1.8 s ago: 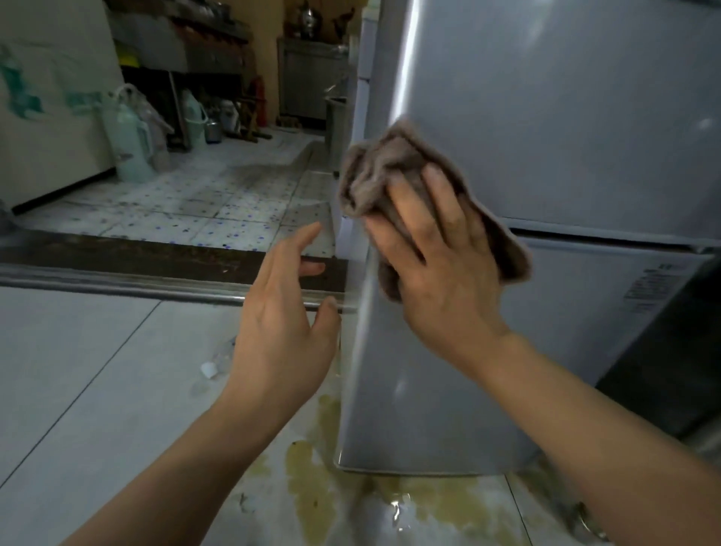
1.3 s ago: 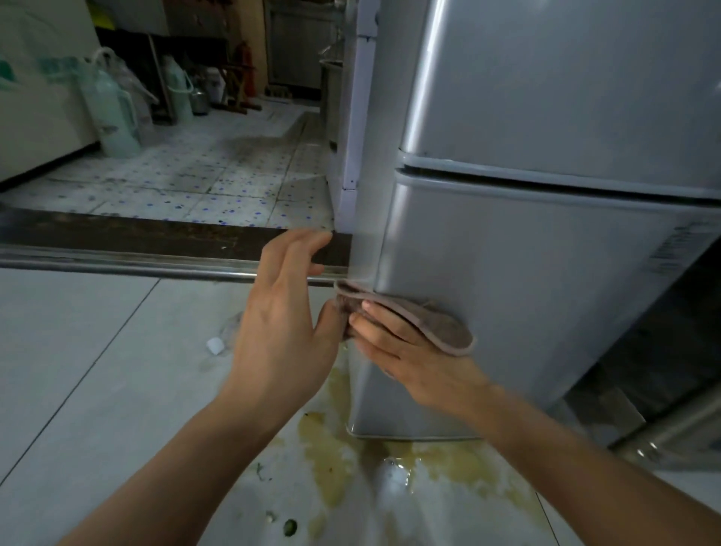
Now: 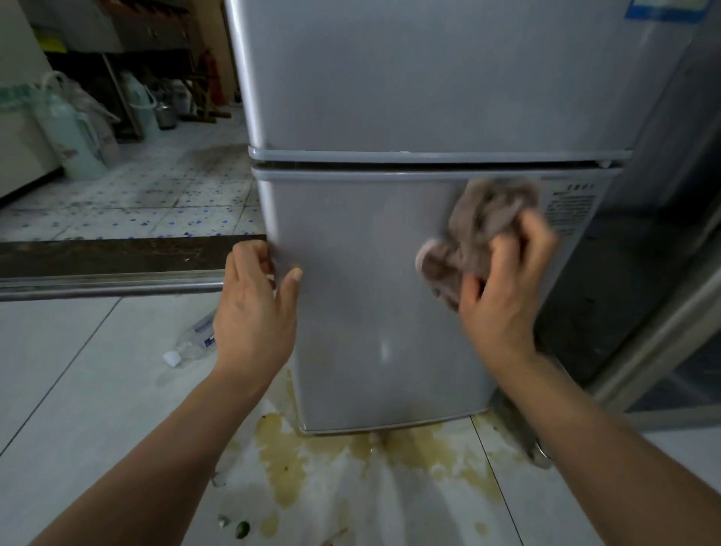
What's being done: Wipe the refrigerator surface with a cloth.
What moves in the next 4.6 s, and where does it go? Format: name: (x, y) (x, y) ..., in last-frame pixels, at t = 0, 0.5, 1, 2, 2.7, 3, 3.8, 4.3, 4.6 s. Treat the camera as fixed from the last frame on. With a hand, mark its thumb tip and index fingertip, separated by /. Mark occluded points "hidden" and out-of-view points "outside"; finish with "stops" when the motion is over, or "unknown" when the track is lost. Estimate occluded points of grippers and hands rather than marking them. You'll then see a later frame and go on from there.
brown cleaning cloth: (478, 234) (570, 216) (570, 236) (458, 286) (347, 339) (314, 284) (303, 330) (348, 325) (377, 381)
left hand: (293, 266)/(270, 255) (298, 285)/(276, 279) (297, 285)/(276, 283) (293, 314)/(282, 319) (274, 352)/(287, 308) (265, 360)/(271, 307) (254, 394)/(258, 338) (289, 388)/(288, 337) (305, 377)/(289, 340)
right hand: (473, 248)/(486, 233) (561, 245)/(581, 218) (545, 268)/(583, 225) (444, 295)/(448, 276) (340, 356)/(318, 343) (322, 302)/(291, 284) (304, 349)/(285, 335) (354, 346)/(330, 337) (392, 400)/(369, 394)

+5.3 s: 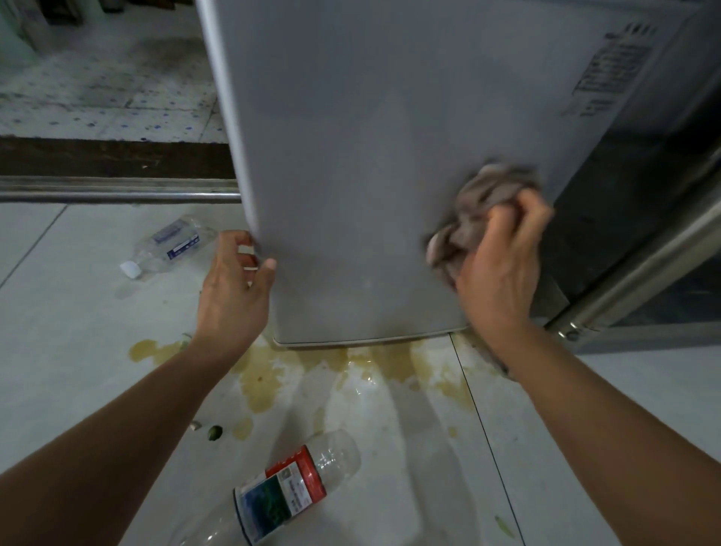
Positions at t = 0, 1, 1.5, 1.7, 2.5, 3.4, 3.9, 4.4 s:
brown cleaning cloth: (479, 216) (471, 307) (407, 307) (410, 268) (301, 291) (381, 325) (371, 326) (477, 320)
left hand: (269, 255)/(257, 243) (276, 286)/(268, 275) (276, 285)/(264, 276) (269, 302)/(266, 277) (253, 347)/(262, 294) (263, 342)/(268, 297) (263, 338)/(269, 302) (267, 332)/(268, 304)
right hand: (469, 226)/(489, 212) (473, 304)/(493, 280) (396, 327)/(406, 302) (399, 277)/(400, 258) (296, 309)/(289, 294) (394, 347)/(364, 333) (382, 343)/(366, 335) (481, 341)/(472, 317)

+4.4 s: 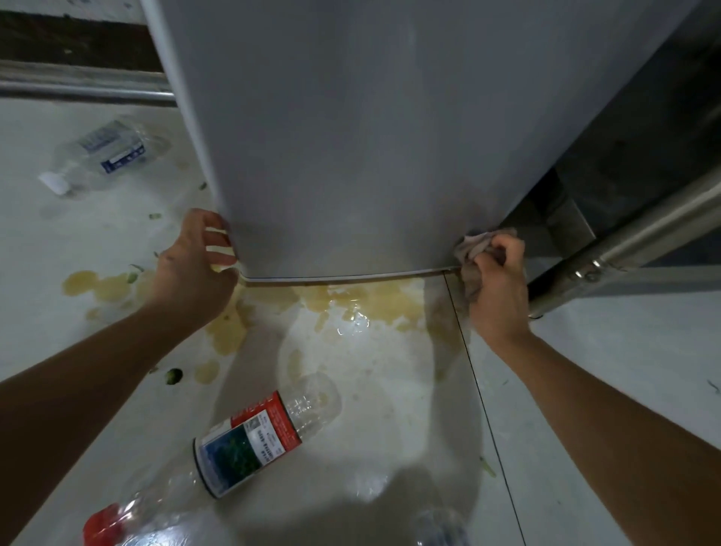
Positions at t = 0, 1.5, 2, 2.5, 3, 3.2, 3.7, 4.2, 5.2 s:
brown cleaning cloth: (479, 257) (299, 294) (242, 315) (334, 339) (478, 276) (463, 271) (485, 240) (611, 95) hidden
left hand: (229, 264)/(228, 229) (210, 286)/(232, 226) (184, 276)/(214, 215) (234, 272)/(263, 222) (426, 218)/(467, 201) (461, 193)/(494, 176) (486, 181)/(519, 164) outside unknown
right hand: (480, 281)/(473, 253) (308, 289)/(311, 278) (250, 298)/(245, 284) (344, 325)/(336, 297) (492, 279)/(498, 248) (473, 269)/(481, 231) (496, 227)/(506, 186) (634, 79)/outside unknown

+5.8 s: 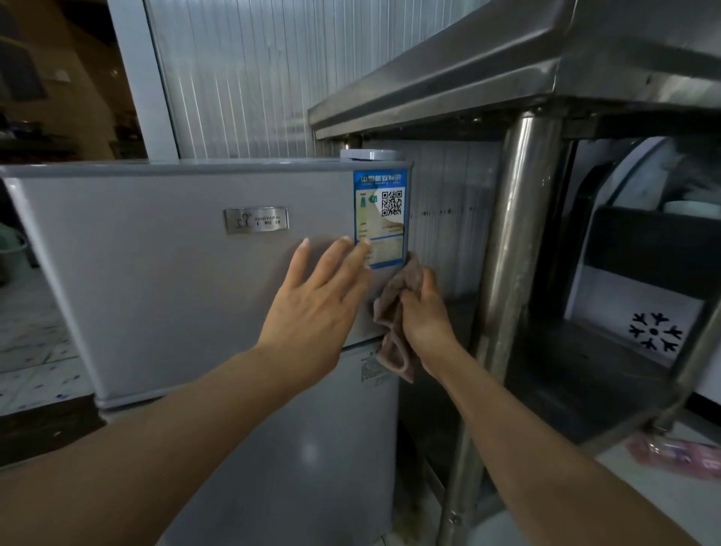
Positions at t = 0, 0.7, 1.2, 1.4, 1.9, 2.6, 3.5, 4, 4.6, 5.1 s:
brown cleaning cloth: (397, 313) (400, 354) (422, 315) (414, 233) outside outside (6, 21) (8, 86) (87, 164) (101, 167)
left hand: (333, 318)/(366, 258) (308, 408)/(337, 361) (262, 311)/(316, 275) (193, 191)/(269, 179) outside unknown
right hand: (404, 286)/(402, 258) (405, 337)/(412, 318) (425, 298)/(420, 262) (423, 205)/(412, 190) outside outside outside/(65, 22) outside/(32, 74) (66, 188)/(97, 150) (93, 176)/(119, 153)

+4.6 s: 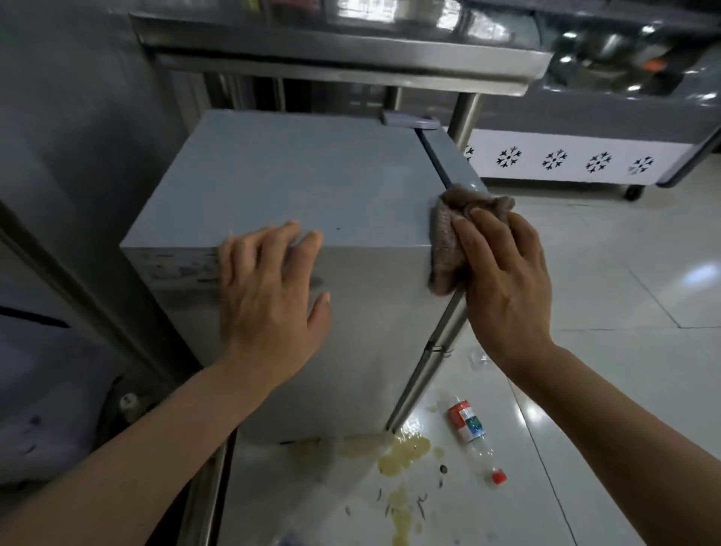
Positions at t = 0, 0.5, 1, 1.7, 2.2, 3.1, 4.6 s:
brown cleaning cloth: (460, 231) (368, 245) (416, 246) (287, 258) (155, 253) (275, 327) (475, 263)
left hand: (323, 295)/(309, 238) (312, 276)/(305, 234) (226, 283)/(199, 232) (153, 277)/(145, 227) (111, 310)/(48, 263) (183, 333)/(160, 282) (341, 282)/(335, 233)
right hand: (457, 258)/(463, 216) (354, 263)/(362, 222) (398, 263)/(419, 220) (268, 279)/(268, 235) (160, 285)/(118, 248) (295, 348)/(257, 340) (435, 282)/(484, 243)

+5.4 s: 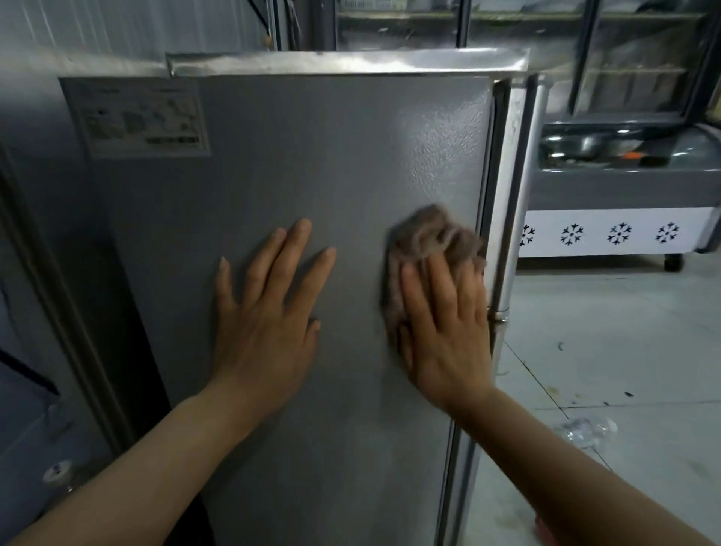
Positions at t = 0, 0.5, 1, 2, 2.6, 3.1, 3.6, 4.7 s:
brown cleaning cloth: (430, 265) (356, 222) (285, 206) (141, 234) (231, 382) (305, 383) (383, 414) (462, 411)
left hand: (311, 325)/(323, 247) (233, 358)/(200, 272) (196, 386)/(162, 292) (137, 403)/(64, 329) (148, 440)/(113, 360) (212, 432)/(172, 348) (271, 425)/(269, 338) (347, 443)/(374, 372)
right hand: (395, 314)/(410, 261) (335, 274)/(334, 218) (280, 261)/(263, 205) (163, 272)/(125, 244) (266, 401)/(221, 392) (322, 408)/(295, 391) (400, 432)/(361, 421) (464, 436)/(452, 406)

